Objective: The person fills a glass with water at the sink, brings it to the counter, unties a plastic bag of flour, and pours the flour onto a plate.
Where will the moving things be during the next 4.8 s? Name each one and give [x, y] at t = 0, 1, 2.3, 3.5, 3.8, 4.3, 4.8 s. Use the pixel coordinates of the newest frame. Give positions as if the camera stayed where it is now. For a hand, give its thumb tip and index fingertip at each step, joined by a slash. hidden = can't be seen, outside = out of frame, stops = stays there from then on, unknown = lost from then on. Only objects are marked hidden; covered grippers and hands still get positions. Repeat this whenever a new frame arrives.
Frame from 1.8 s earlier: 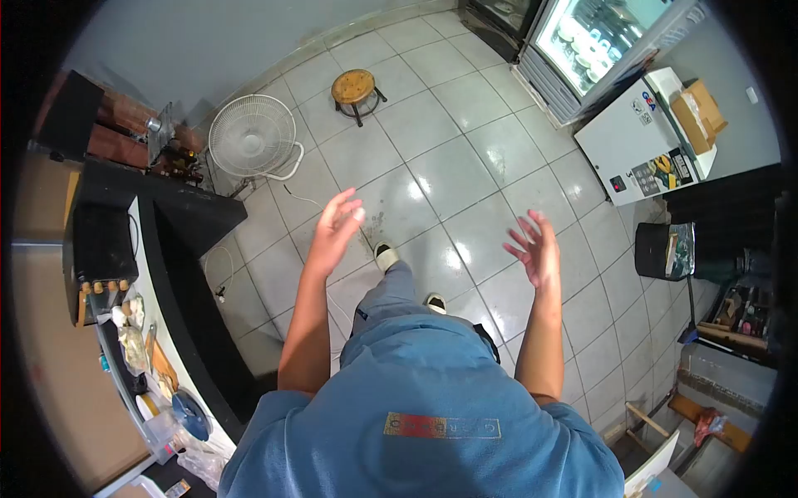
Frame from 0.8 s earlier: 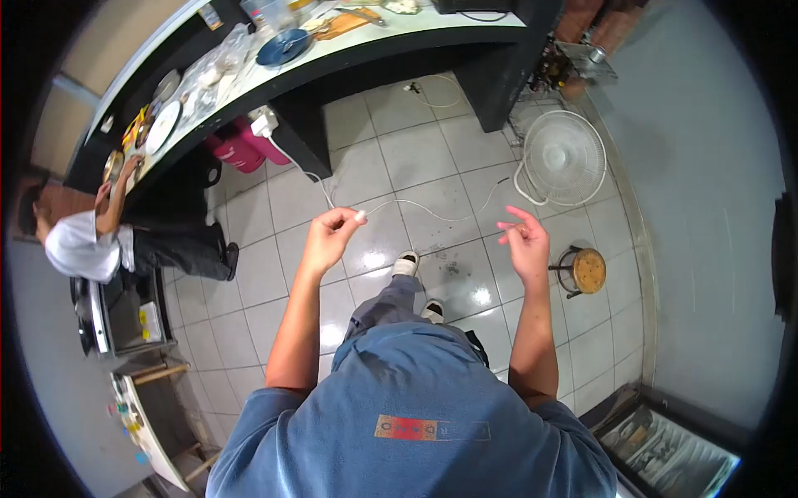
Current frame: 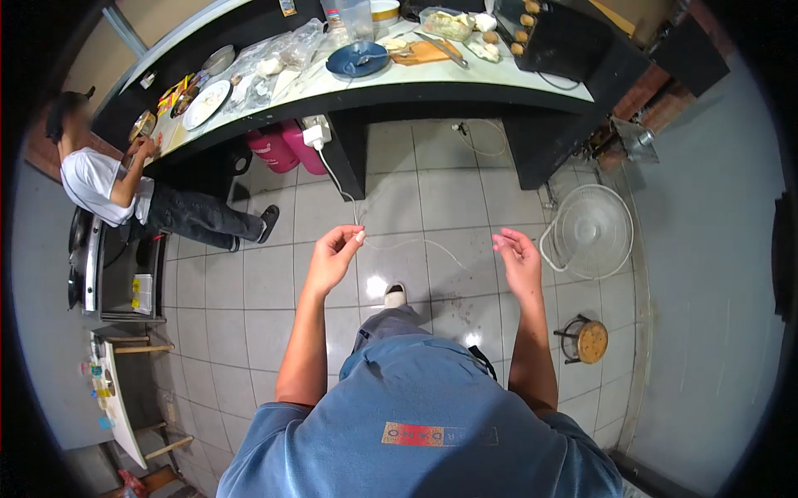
left hand: [360, 236]/[361, 231] [382, 80]/[383, 82] [311, 417]/[315, 414] [128, 446]/[132, 448] [112, 430]/[115, 431] [99, 411]/[101, 410] [93, 402]/[94, 401]
right hand: [501, 240]/[501, 229] [478, 90]/[477, 90] [222, 433]/[227, 431] [107, 384]/[106, 381] [94, 370]/[94, 365] [85, 363]/[83, 354] [88, 354]/[85, 342]

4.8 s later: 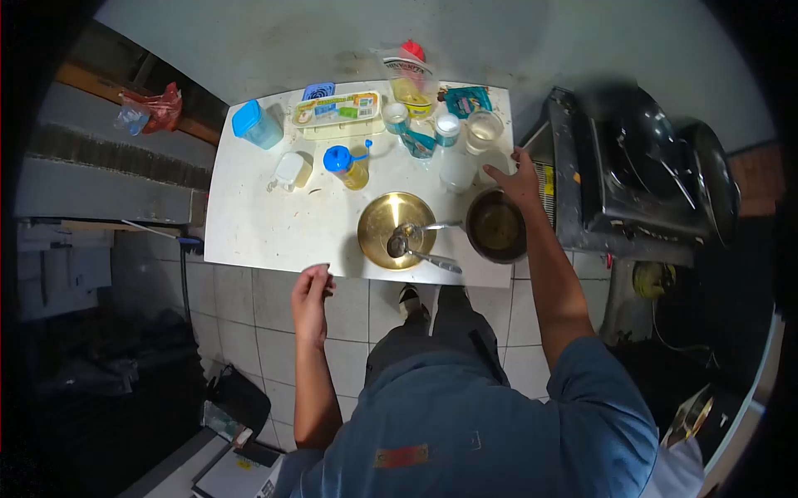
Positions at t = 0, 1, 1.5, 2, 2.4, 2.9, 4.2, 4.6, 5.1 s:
clear drinking glass: [483, 131] [492, 108] [336, 138] [150, 305] [118, 278] [99, 237] [164, 35] [190, 4] [181, 0]
left hand: [323, 269]/[330, 267] [323, 268]/[328, 267] [252, 328]/[259, 324] [188, 411]/[192, 408] [152, 382]/[155, 379] [106, 296]/[108, 292] [155, 48]/[159, 47] [165, 37]/[167, 37] [143, 53]/[144, 54]
right hand: [486, 170]/[515, 148] [478, 121]/[489, 93] [317, 169]/[328, 102] [151, 320]/[137, 290] [120, 290]/[111, 267] [100, 247]/[95, 227] [158, 43]/[168, 26] [186, 11]/outside [177, 6]/outside

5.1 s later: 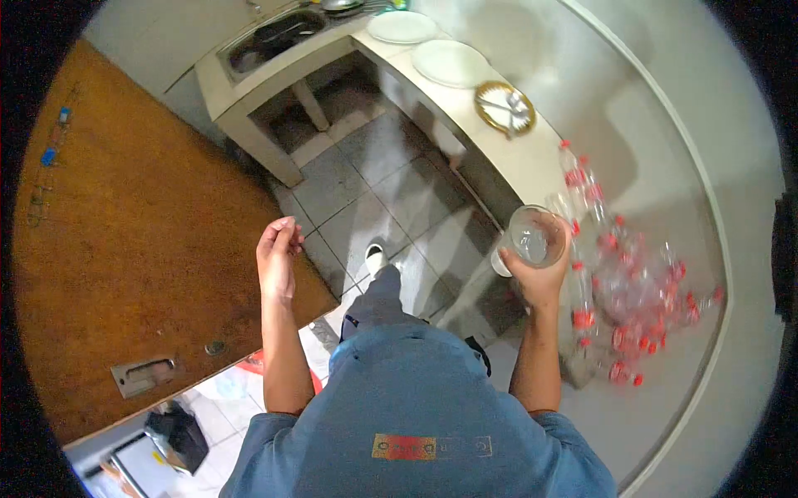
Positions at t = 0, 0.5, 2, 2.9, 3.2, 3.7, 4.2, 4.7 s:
clear drinking glass: [530, 242] [373, 41] [277, 15] [265, 16] stops
left hand: [289, 221]/[292, 219] [232, 118]/[235, 119] [190, 71]/[193, 73] outside outside outside outside outside
right hand: [503, 248]/[547, 211] [356, 50]/[377, 27] [266, 16]/[277, 13] [260, 19]/[268, 11] [261, 20]/[267, 13] stops

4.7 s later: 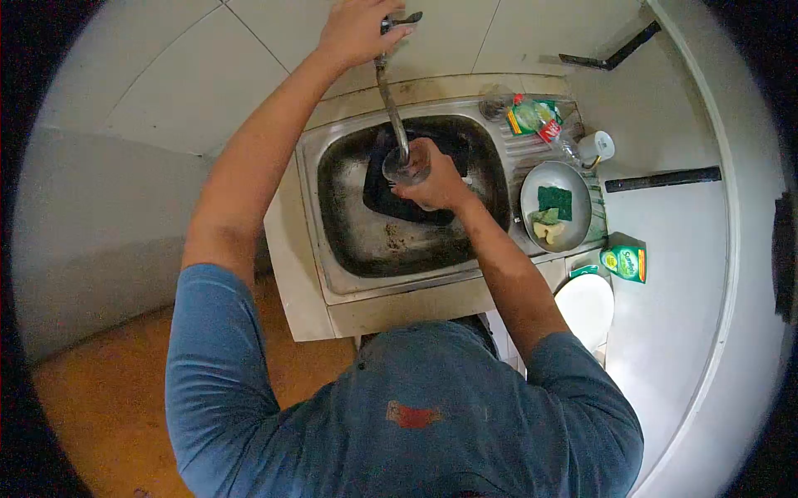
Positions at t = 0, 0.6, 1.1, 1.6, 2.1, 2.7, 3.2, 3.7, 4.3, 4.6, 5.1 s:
clear drinking glass: [409, 171] [411, 175] [411, 173] [412, 172] [412, 171] [413, 169] [415, 171] [422, 171] [427, 172] [445, 175] [481, 200]
metal faucet handle: [404, 20] [409, 19] [409, 17] [410, 16] [412, 17] [409, 18] [403, 26] [398, 27] [392, 29] [389, 30] [383, 28]
left hand: [401, 34]/[395, 10] [411, 32]/[413, 9] [416, 34]/[415, 13] [415, 31]/[413, 16] [421, 23]/[414, 16] [421, 22]/[411, 17] [418, 39]/[411, 35] [414, 43]/[399, 42] [409, 50]/[385, 43] [410, 46]/[385, 42] [397, 156]/[412, 160]
right hand: [398, 192]/[411, 147] [397, 195]/[411, 151] [398, 192]/[410, 150] [401, 192]/[413, 149] [401, 191]/[413, 146] [403, 191]/[413, 143] [404, 192]/[417, 146] [411, 190]/[422, 149] [416, 194]/[428, 151] [433, 198]/[449, 154] [462, 218]/[489, 173]

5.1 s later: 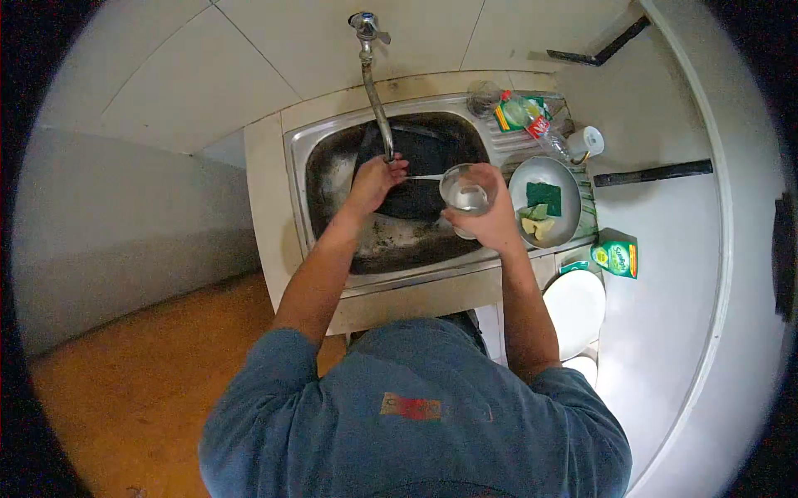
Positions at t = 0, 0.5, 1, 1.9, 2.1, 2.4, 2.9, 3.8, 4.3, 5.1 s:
clear drinking glass: [466, 195] [482, 255] [433, 319] [339, 471] outside outside outside outside outside [168, 496]
left hand: [384, 153]/[398, 157] [363, 187]/[370, 197] [305, 248]/[314, 235] [313, 480]/[307, 474] outside outside outside outside outside outside
right hand: [447, 214]/[474, 168] [456, 269]/[493, 223] [403, 330]/[440, 286] [350, 476]/[318, 465] outside outside outside outside outside/[183, 496] [172, 497]/[166, 495]

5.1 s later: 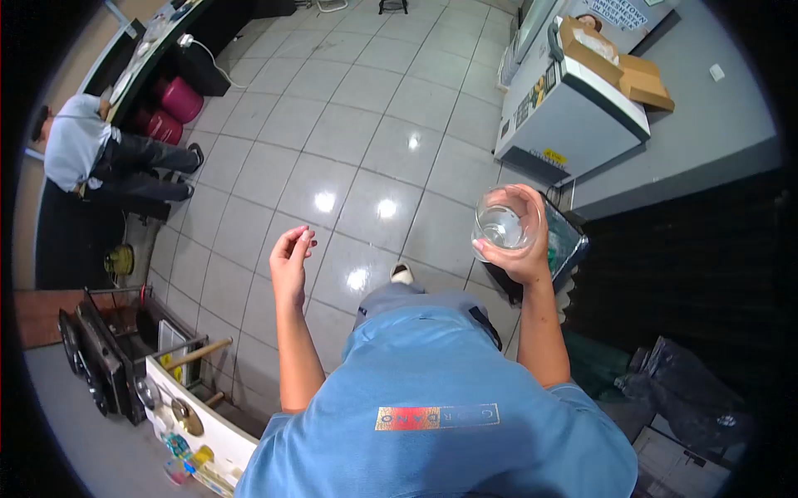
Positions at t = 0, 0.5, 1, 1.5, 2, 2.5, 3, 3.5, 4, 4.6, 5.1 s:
clear drinking glass: [505, 223] [405, 11] outside outside outside outside outside [176, 2] stops
left hand: [306, 233]/[306, 228] [299, 46]/[300, 46] [244, 15]/[245, 18] outside outside outside/[184, 1] [170, 9]/[171, 11] [165, 18]/[166, 19] [165, 18]/[166, 20] [171, 18]/[169, 24] [175, 17]/[175, 19]
right hand: [478, 244]/[510, 186] [386, 19]/outside outside outside outside outside outside [174, 4]/[174, 0] [174, 5]/[175, 1] outside outside

